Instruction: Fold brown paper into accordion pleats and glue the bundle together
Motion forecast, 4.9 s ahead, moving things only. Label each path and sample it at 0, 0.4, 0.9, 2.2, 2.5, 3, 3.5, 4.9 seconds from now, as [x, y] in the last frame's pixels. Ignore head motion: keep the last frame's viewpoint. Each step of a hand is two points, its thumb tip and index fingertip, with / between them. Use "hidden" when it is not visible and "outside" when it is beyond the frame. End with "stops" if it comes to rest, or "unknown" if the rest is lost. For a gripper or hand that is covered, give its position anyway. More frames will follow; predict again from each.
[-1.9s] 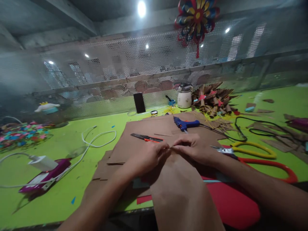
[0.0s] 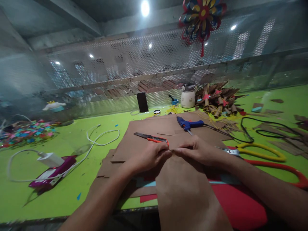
long brown paper strip: [187, 191] [188, 191] [186, 195] hidden [183, 206] [179, 202] [180, 202] [179, 195]
left hand: [171, 153]/[166, 158] [168, 150]/[166, 156] [165, 147]/[164, 152] unknown
right hand: [177, 151]/[184, 160] [182, 146]/[190, 153] [185, 147]/[188, 152] unknown

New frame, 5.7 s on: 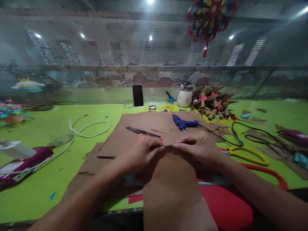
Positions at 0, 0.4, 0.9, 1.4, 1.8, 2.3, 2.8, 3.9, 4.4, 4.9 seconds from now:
long brown paper strip: [174, 189] [178, 194] [179, 182] [185, 191] [185, 190] [185, 187] [192, 182] [182, 200] [171, 208] [171, 210]
left hand: [166, 150]/[161, 157] [167, 151]/[164, 156] [161, 148]/[157, 152] [161, 147]/[157, 154] [160, 142]/[154, 150] [156, 139]/[156, 145] [159, 142]/[159, 149] unknown
right hand: [175, 147]/[173, 149] [173, 151]/[168, 152] [175, 146]/[172, 152] [181, 141]/[185, 147] [183, 135]/[183, 141] [183, 130]/[184, 137] [182, 146]/[170, 128] [182, 142]/[174, 139] [170, 150]/[168, 149] [171, 148]/[168, 149]

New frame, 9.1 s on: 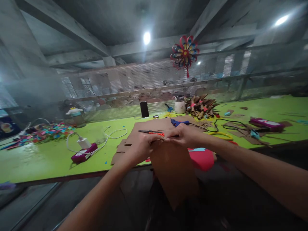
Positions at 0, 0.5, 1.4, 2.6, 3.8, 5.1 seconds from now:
long brown paper strip: [174, 169] [172, 183] [170, 183] [198, 193] [172, 172] [174, 185]
left hand: [160, 143]/[166, 142] [159, 149]/[157, 152] [158, 154]/[151, 162] [163, 157]/[161, 165] [163, 142]/[161, 145] [158, 145]/[158, 147]
right hand: [167, 141]/[167, 145] [172, 144]/[179, 149] [176, 151]/[188, 154] [183, 170]/[165, 171] unknown

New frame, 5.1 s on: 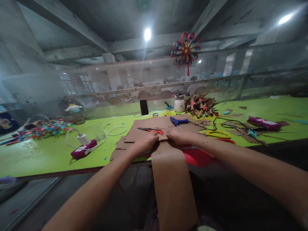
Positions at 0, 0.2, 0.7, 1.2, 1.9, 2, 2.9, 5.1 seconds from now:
long brown paper strip: [172, 181] [173, 182] [177, 177] [171, 177] [175, 174] [175, 178] [191, 178] [170, 187]
left hand: [157, 142]/[157, 144] [157, 142]/[158, 144] [161, 133]/[157, 140] [165, 138]/[160, 144] [161, 146]/[157, 151] [160, 148]/[156, 152] [162, 144]/[161, 149] [157, 142]/[157, 144]
right hand: [174, 139]/[172, 140] [172, 140]/[171, 141] [170, 139]/[169, 139] [171, 138]/[168, 134] [173, 142]/[180, 145] [175, 143]/[181, 146] [177, 146]/[163, 138] [164, 142]/[163, 143]

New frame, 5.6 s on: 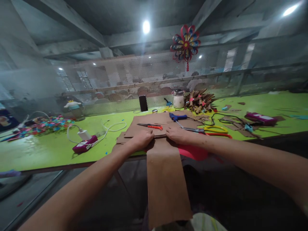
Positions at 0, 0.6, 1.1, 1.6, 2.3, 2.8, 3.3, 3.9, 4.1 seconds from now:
long brown paper strip: [167, 177] [168, 177] [175, 174] [168, 169] [175, 174] [173, 174] [172, 167] [169, 168] [167, 169]
left hand: [151, 138]/[151, 140] [151, 138]/[151, 140] [164, 133]/[158, 139] [165, 135]/[164, 138] [165, 144]/[161, 152] [161, 147]/[165, 149] [155, 158]/[164, 154] [155, 167]/[167, 161] [152, 169]/[160, 164]
right hand: [169, 136]/[168, 136] [167, 137]/[166, 136] [170, 134]/[168, 133] [168, 133]/[169, 137] [172, 141]/[169, 144] unknown

